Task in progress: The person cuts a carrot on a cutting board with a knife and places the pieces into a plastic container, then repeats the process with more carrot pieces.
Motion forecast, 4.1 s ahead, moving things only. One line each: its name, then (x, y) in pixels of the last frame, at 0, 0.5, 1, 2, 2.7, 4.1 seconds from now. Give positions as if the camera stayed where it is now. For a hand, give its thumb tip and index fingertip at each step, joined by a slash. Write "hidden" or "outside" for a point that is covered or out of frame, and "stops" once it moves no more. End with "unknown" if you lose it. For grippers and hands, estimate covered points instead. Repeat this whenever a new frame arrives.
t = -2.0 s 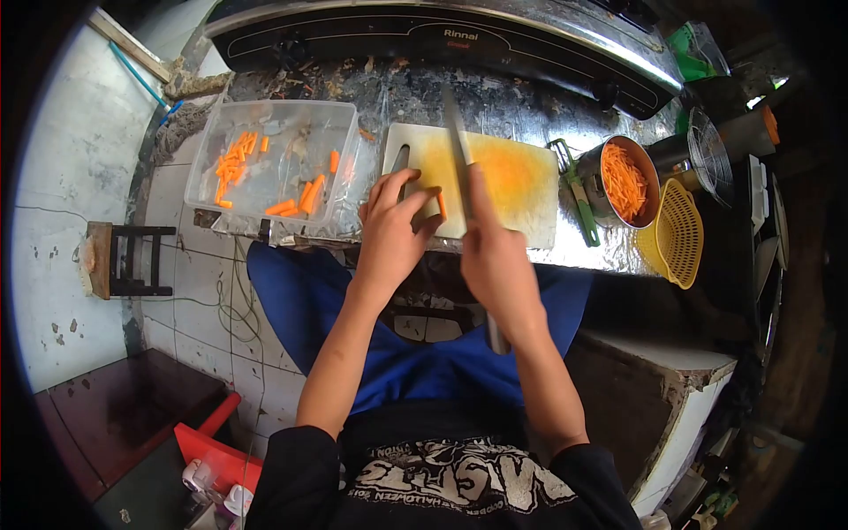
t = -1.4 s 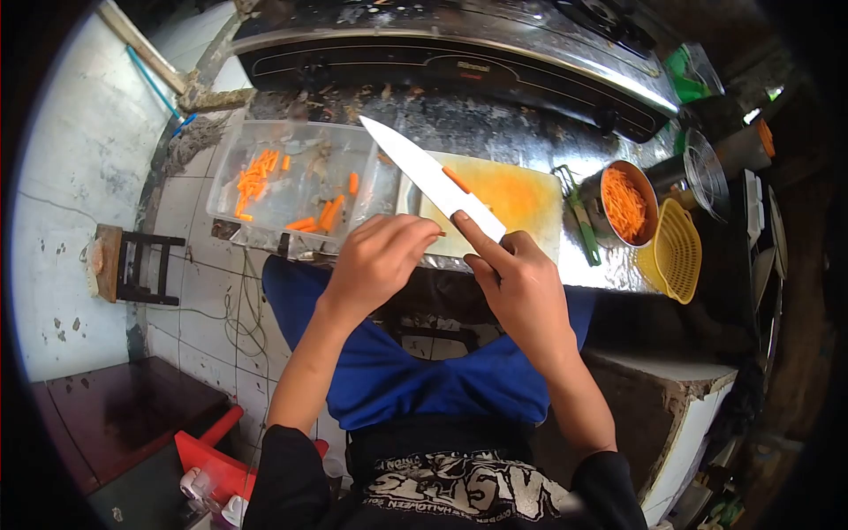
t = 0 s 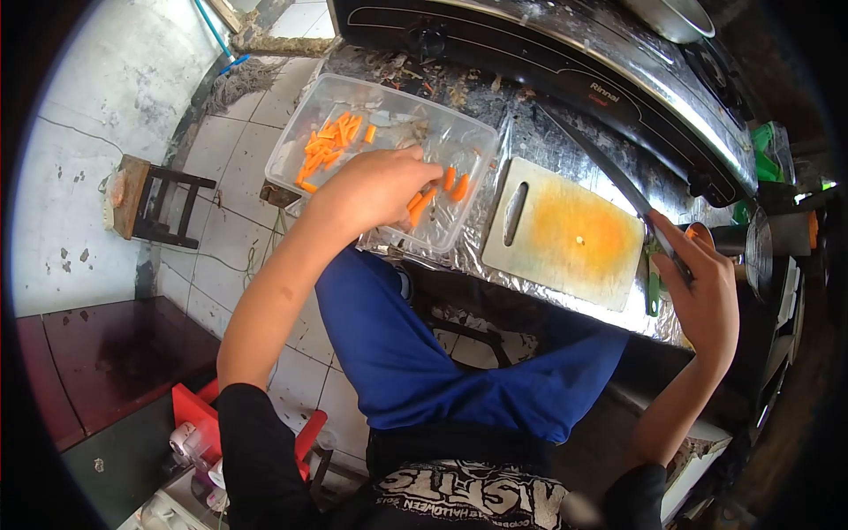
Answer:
large steel kitchen knife: (623, 185) (657, 235) (638, 261) (606, 263) (602, 259) (596, 284)
thick carrot stick: (421, 205) (431, 187) (602, 269) (589, 253) (591, 250) hidden
left hand: (403, 221)/(427, 186) (430, 196)/(440, 184) (598, 271)/(606, 259) (583, 265)/(590, 250) (581, 265)/(585, 258) (578, 266)/(613, 258)
right hand: (663, 257)/(657, 212) (675, 295)/(677, 256) (629, 316)/(639, 282) (573, 332)/(620, 287) (565, 331)/(611, 284) (573, 324)/(588, 286)

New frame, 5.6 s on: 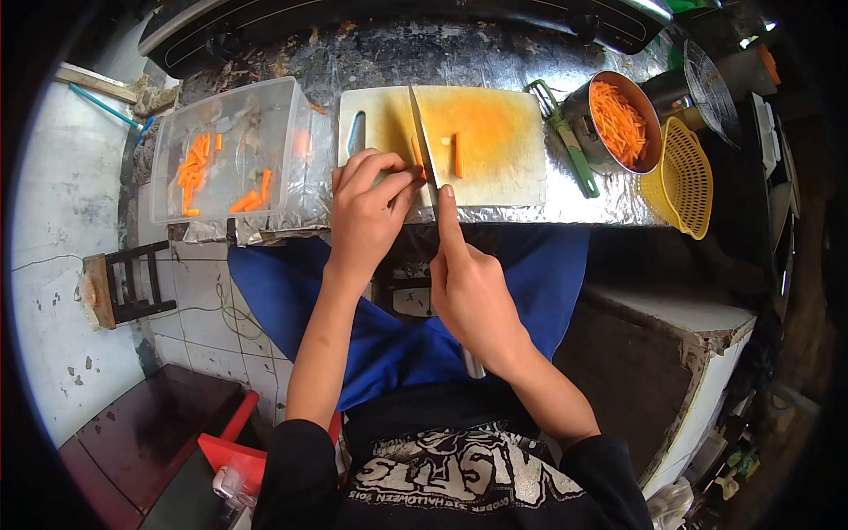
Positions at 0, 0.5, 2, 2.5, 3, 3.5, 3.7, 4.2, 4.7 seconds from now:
large steel kitchen knife: (427, 162) (421, 156) (207, 138) (196, 166) (236, 117) (500, 152) (512, 155) (493, 157) (481, 156)
left hand: (413, 186)/(412, 175) (409, 185)/(408, 177) (141, 203)/(136, 191) (176, 194)/(189, 147) (144, 195)/(147, 160) (420, 171)/(427, 150) (459, 170)/(462, 153) (464, 170)/(464, 142) (460, 170)/(461, 156)
right hand: (435, 262)/(453, 190) (432, 248)/(445, 178) (298, 192)/(249, 143) (235, 181)/(197, 168) (307, 153)/(264, 124) (509, 225)/(526, 154) (513, 231)/(531, 167) (499, 238)/(520, 169) (487, 252)/(507, 181)

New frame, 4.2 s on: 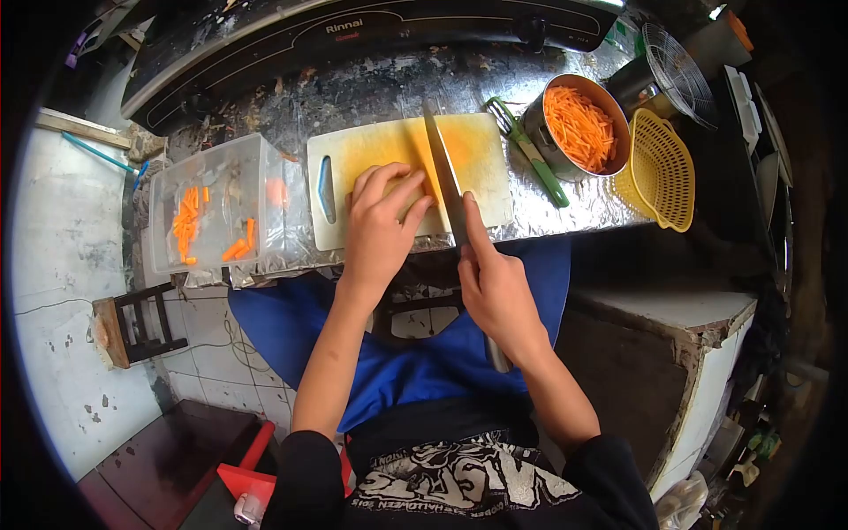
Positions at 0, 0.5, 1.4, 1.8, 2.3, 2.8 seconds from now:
large steel kitchen knife: (448, 185) (436, 186) (436, 157) (428, 169) (424, 177) (417, 167)
left hand: (424, 201)/(421, 174) (421, 201)/(421, 187) (420, 201)/(421, 186) (416, 203)/(416, 192) (411, 204)/(409, 196) (407, 205)/(410, 194)
right hand: (463, 263)/(475, 194) (454, 277)/(463, 208) (456, 233)/(457, 164) (445, 262)/(456, 190) (444, 262)/(446, 194) (436, 241)/(438, 179)

